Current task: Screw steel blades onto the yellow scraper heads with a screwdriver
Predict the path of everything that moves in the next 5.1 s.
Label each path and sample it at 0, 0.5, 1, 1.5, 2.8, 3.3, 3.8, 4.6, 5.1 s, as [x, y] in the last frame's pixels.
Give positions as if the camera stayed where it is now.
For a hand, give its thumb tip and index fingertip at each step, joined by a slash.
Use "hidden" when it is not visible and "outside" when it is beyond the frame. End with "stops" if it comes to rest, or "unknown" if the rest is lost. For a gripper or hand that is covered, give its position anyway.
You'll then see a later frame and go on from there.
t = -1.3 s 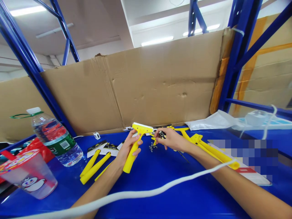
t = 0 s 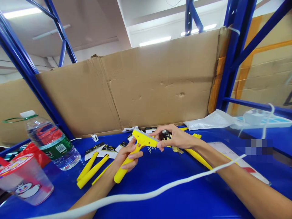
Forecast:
black and cream screwdriver: [168, 137] [167, 135] [167, 137] [163, 136] [165, 140] [169, 146] [166, 137] [158, 128] [158, 128]
left hand: [135, 146]/[140, 135] [135, 138]/[133, 131] [136, 138]/[133, 132] [140, 139]/[137, 133] [144, 143]/[140, 136] [144, 144]/[142, 136] [144, 143]/[144, 139] [144, 144]/[142, 142] [144, 144]/[142, 142]
right hand: [156, 146]/[149, 139] [152, 130]/[157, 131] [151, 131]/[153, 131] [149, 134]/[151, 135] [148, 138]/[152, 138] [148, 141]/[155, 137] [159, 128]/[159, 123] [157, 128]/[164, 121] [157, 128]/[163, 122]

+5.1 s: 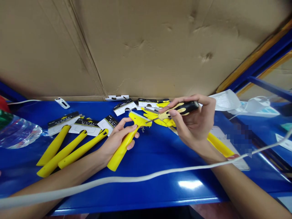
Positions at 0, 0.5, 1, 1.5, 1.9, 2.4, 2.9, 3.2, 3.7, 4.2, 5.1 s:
black and cream screwdriver: [172, 112] [174, 112] [172, 112] [171, 111] [170, 117] [170, 115] [169, 114] [171, 115] [169, 116] [170, 114] [169, 113]
right hand: [169, 112]/[186, 104] [167, 114]/[182, 104] [163, 121]/[180, 97] [164, 119]/[175, 93] [164, 123]/[174, 100] [163, 116]/[174, 100] [168, 116]/[174, 96] [168, 115]/[176, 96] [164, 117]/[173, 101] [167, 115]/[175, 96] [168, 115]/[177, 89]

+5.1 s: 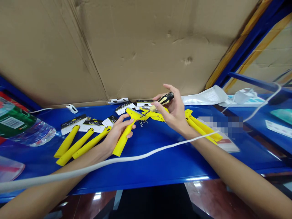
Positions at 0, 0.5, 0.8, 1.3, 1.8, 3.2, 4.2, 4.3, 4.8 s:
yellow scraper with steel blade: [126, 130] [126, 129] [126, 130] [126, 129] [126, 129] [132, 133] stops
black and cream screwdriver: [158, 103] [157, 103] [156, 104] [156, 106] [163, 102] [165, 100] [162, 102] stops
left hand: [135, 120]/[132, 114] [135, 120]/[131, 115] [135, 120]/[131, 114] [134, 120]/[130, 114] [134, 118]/[130, 113] [140, 124]/[140, 120] [142, 125]/[141, 122] [141, 125]/[140, 121] [139, 124]/[139, 119]
right hand: [156, 104]/[162, 85] [154, 106]/[161, 85] [153, 108]/[159, 89] [152, 108]/[160, 99] [157, 101]/[166, 93] [163, 94]/[172, 91] [159, 98]/[168, 93] [158, 98]/[168, 93] [159, 97]/[166, 97]

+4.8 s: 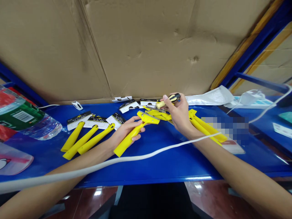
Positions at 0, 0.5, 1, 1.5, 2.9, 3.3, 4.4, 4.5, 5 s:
yellow scraper with steel blade: [135, 131] [135, 131] [134, 130] [135, 130] [131, 127] stops
black and cream screwdriver: [166, 102] [166, 101] [169, 100] [166, 102] [153, 98] [155, 104] [157, 104] [156, 102] [159, 103]
left hand: [143, 122]/[144, 118] [143, 121]/[142, 118] [143, 121]/[142, 117] [144, 121]/[141, 119] [140, 118]/[136, 113] [138, 118]/[133, 112] [140, 121]/[134, 113] stops
right hand: [164, 96]/[171, 96] [162, 99]/[173, 93] [164, 98]/[176, 92] [160, 103]/[172, 94] [143, 102]/[154, 81] [149, 105]/[160, 94] [152, 106]/[162, 88] [153, 104]/[163, 87] [153, 102]/[162, 89]

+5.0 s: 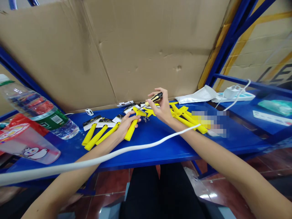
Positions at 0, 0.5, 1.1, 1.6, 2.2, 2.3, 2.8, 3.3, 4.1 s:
yellow scraper with steel blade: [134, 123] [133, 123] [133, 124] [133, 124] [133, 124] [133, 124] [134, 124] [134, 125] [131, 115]
black and cream screwdriver: [153, 100] [149, 101] [150, 100] [150, 100] [150, 101] [149, 101] [152, 100] [153, 99] [162, 93]
left hand: [140, 117]/[136, 111] [139, 116]/[134, 112] [140, 116]/[135, 112] [140, 117]/[135, 112] [140, 117]/[135, 113] [140, 117]/[135, 113] [142, 117]/[135, 113] [142, 117]/[136, 113] [137, 108]/[130, 104]
right hand: [148, 100]/[154, 90] [146, 102]/[152, 92] [148, 100]/[153, 90] [146, 102]/[152, 91] [146, 102]/[151, 93] [146, 103]/[151, 94] [146, 100]/[154, 92] [146, 100]/[156, 93] [154, 95]/[159, 97]

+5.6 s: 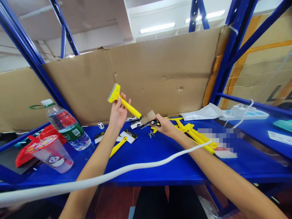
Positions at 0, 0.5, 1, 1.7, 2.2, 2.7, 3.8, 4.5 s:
yellow scraper with steel blade: [124, 103] [143, 102] [155, 113] [154, 111] [152, 115] [150, 117] [141, 133] [120, 152]
black and cream screwdriver: [153, 123] [160, 116] [168, 111] [160, 114] [159, 116] [158, 119] [155, 123] [170, 119]
black and white card sleeve: [148, 118] [151, 114] [158, 107] [153, 104] [146, 105] [144, 106] [138, 116] [133, 138]
left hand: [122, 98]/[119, 96] [144, 97]/[141, 94] [154, 108]/[155, 106] [150, 110]/[153, 100] [147, 111]/[152, 98] [147, 99]/[150, 98] [141, 118]/[145, 115] [134, 137]/[140, 133]
right hand: [150, 125]/[152, 121] [152, 117]/[157, 115] [158, 109]/[164, 110] [153, 113]/[154, 114] [149, 119]/[154, 117] [148, 120]/[152, 120] [147, 122]/[148, 123] [168, 125]/[171, 120]

